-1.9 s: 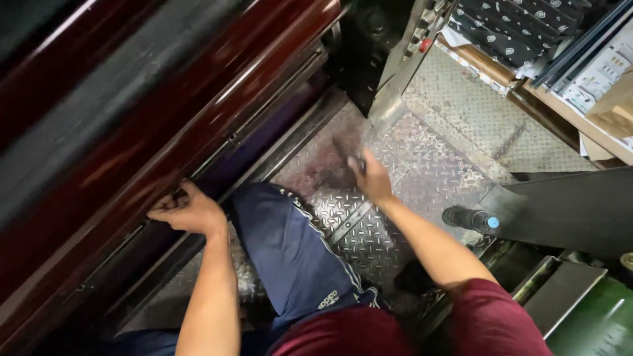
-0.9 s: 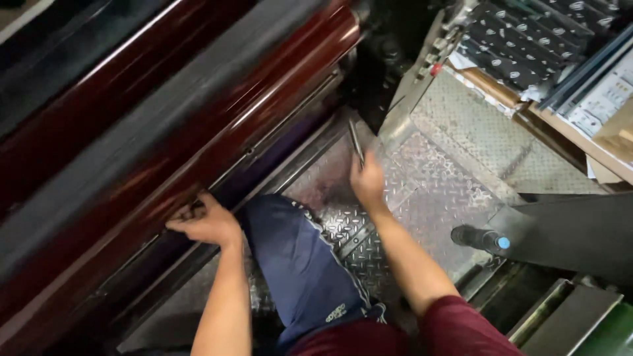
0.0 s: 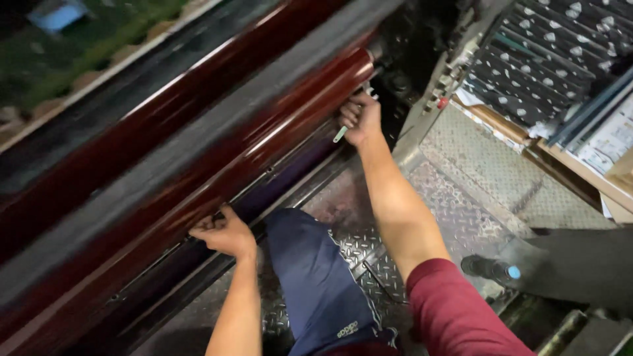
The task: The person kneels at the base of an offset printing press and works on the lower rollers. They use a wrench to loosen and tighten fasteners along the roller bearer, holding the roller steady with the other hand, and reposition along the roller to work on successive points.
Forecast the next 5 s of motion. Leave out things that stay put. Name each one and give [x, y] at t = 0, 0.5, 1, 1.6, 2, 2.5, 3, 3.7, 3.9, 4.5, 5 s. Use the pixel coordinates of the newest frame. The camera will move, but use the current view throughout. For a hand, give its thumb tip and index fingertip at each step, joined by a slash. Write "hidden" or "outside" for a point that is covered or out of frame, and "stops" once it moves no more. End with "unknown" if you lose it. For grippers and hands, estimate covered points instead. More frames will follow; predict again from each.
green open-ended wrench: [351, 117] [337, 121] [336, 119] [346, 158] [352, 150] [347, 179] [350, 187] [360, 122] [362, 114] [342, 117] [337, 120]
left hand: [221, 203]/[202, 215] [222, 203]/[207, 216] [222, 202]/[206, 216] [222, 201]/[207, 216] [217, 200]/[204, 216] [216, 199]/[201, 218] [216, 205]/[199, 217] [229, 227]/[206, 232] [218, 265]/[195, 267] [172, 262]/[146, 281] [201, 177]/[171, 145]
right hand: [352, 95]/[360, 104] [329, 117]/[335, 109] [328, 117]/[332, 106] [344, 149]/[344, 143] [350, 149]/[347, 145] [348, 184]/[345, 181] [350, 191]/[345, 188] [355, 112]/[350, 99] [358, 103]/[366, 115] [329, 121]/[338, 115] [330, 122]/[333, 110]

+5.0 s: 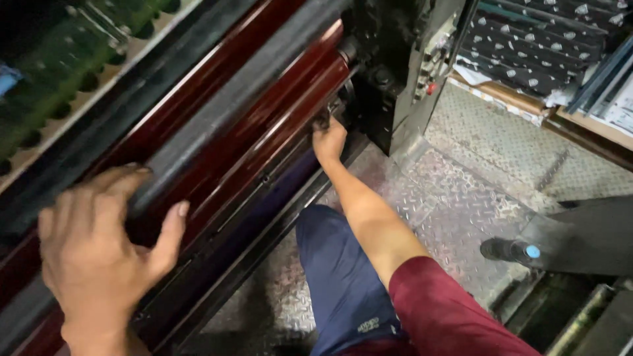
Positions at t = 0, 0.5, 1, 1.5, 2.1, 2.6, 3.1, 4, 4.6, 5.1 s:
green open-ended wrench: [324, 120] [324, 132] [317, 126] [338, 119] [312, 139] [313, 138] [334, 125] [330, 123] [328, 139] [314, 140]
left hand: [174, 201]/[140, 179] [178, 201]/[125, 161] [177, 185]/[136, 162] [190, 183]/[149, 163] [176, 195]/[138, 175] [172, 203]/[141, 187] [178, 193]/[142, 174] [173, 197]/[137, 181] [182, 190]/[136, 174] [181, 187]/[137, 176]
right hand: [318, 123]/[319, 111] [326, 136]/[329, 123] [314, 125]/[312, 132] [341, 117]/[339, 121] [311, 145]/[309, 145] [311, 148]/[308, 144] [336, 122]/[337, 127] [331, 123]/[333, 121] [335, 142]/[333, 144] [312, 147]/[314, 147]

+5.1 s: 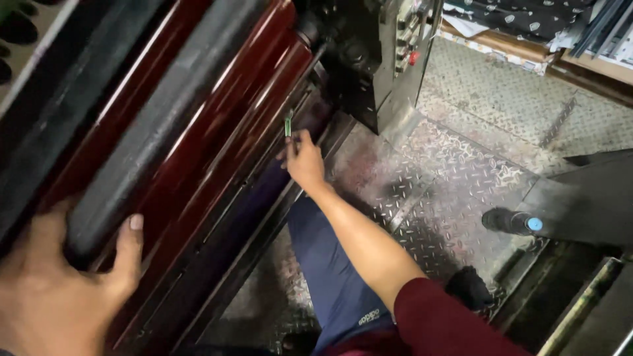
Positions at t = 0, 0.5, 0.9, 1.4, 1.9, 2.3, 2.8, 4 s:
green open-ended wrench: [288, 133] [284, 135] [308, 109] [335, 96] [327, 98] [307, 107] [301, 113] [301, 116]
left hand: [126, 219]/[72, 215] [126, 233]/[77, 225] [127, 229]/[73, 216] [132, 221]/[72, 222] [129, 233]/[73, 227] [128, 220]/[73, 222] [127, 244]/[72, 229] [133, 233]/[82, 228]
right hand: [287, 140]/[289, 140] [282, 137]/[283, 138] [314, 109]/[311, 110] [322, 103]/[313, 98] [317, 90]/[320, 94] [297, 115]/[306, 102] [292, 119]/[295, 104] [293, 121]/[295, 108]

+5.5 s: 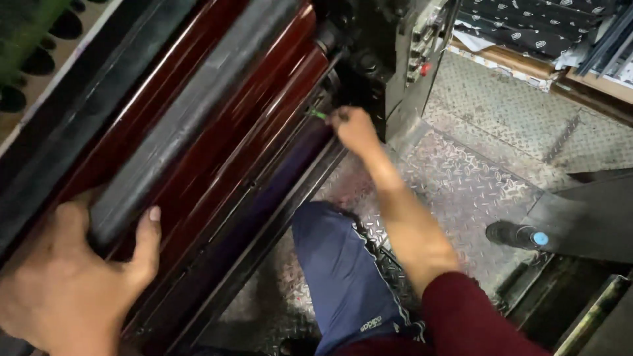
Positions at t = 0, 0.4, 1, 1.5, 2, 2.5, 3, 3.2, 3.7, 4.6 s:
green open-ended wrench: [324, 117] [304, 126] [318, 120] [304, 125] [321, 115] [327, 94] [331, 96] [334, 96] [308, 118] [310, 106]
left hand: [142, 218]/[87, 212] [136, 220]/[83, 211] [136, 219]/[79, 215] [128, 221]/[70, 215] [129, 223]/[74, 214] [142, 215]/[81, 214] [139, 215]/[78, 213] [138, 211]/[78, 210] [135, 213]/[75, 210] [137, 219]/[78, 209]
right hand: [333, 118]/[330, 118] [304, 131]/[305, 129] [326, 117]/[328, 117] [307, 125]/[310, 129] [326, 117]/[330, 116] [334, 87]/[322, 95] [328, 93]/[328, 95] [327, 93]/[319, 89] [297, 119]/[303, 104] [300, 111]/[307, 95]

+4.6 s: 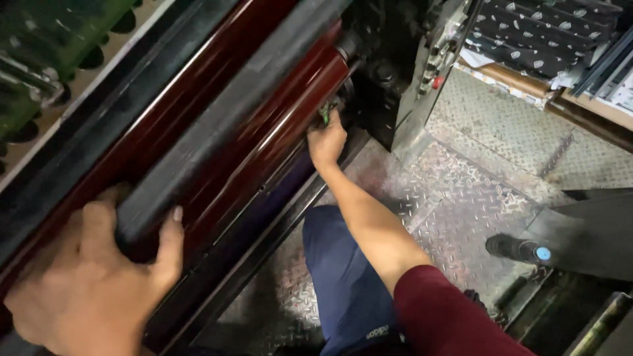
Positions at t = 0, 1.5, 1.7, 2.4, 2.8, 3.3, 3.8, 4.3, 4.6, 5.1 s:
green open-ended wrench: [325, 116] [352, 106] [348, 139] [308, 274] [280, 295] [251, 291] [217, 294] [206, 308] [191, 330] [195, 328]
left hand: [162, 221]/[104, 209] [164, 209]/[105, 210] [170, 222]/[109, 209] outside outside outside outside outside outside outside
right hand: [316, 120]/[323, 105] [341, 101]/[343, 101] [333, 127]/[318, 113] [306, 276]/[302, 278] [275, 296]/[277, 296] [252, 292]/[257, 292] [216, 293]/[222, 295] [200, 314]/[203, 307] [187, 334]/[190, 332] [189, 328]/[192, 329]

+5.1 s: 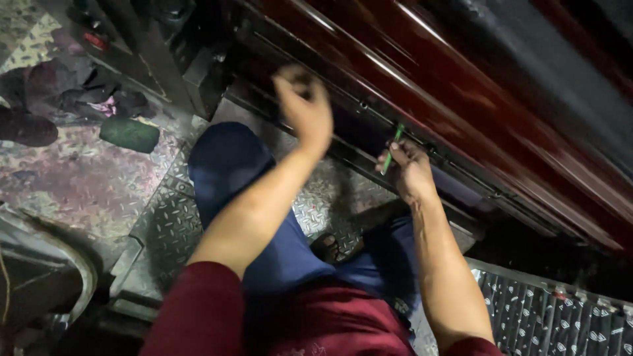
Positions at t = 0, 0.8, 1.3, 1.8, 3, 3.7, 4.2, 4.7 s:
green open-ended wrench: [393, 148] [481, 251] [447, 219] [407, 182] [353, 119] [354, 117] [424, 196] [387, 283]
left hand: [315, 82]/[300, 70] [392, 118]/[376, 108] [390, 117]/[377, 104] [376, 119]/[374, 112] [225, 14]/[238, 2] [210, 13]/[224, 2] [219, 12]/[232, 3] [209, 26]/[230, 19]
right hand: [394, 144]/[389, 144] [474, 249]/[471, 245] [398, 308]/[396, 306] [411, 188]/[403, 191] [361, 111]/[350, 118] [371, 108]/[365, 111] [426, 198]/[422, 189] [387, 292]/[390, 295]

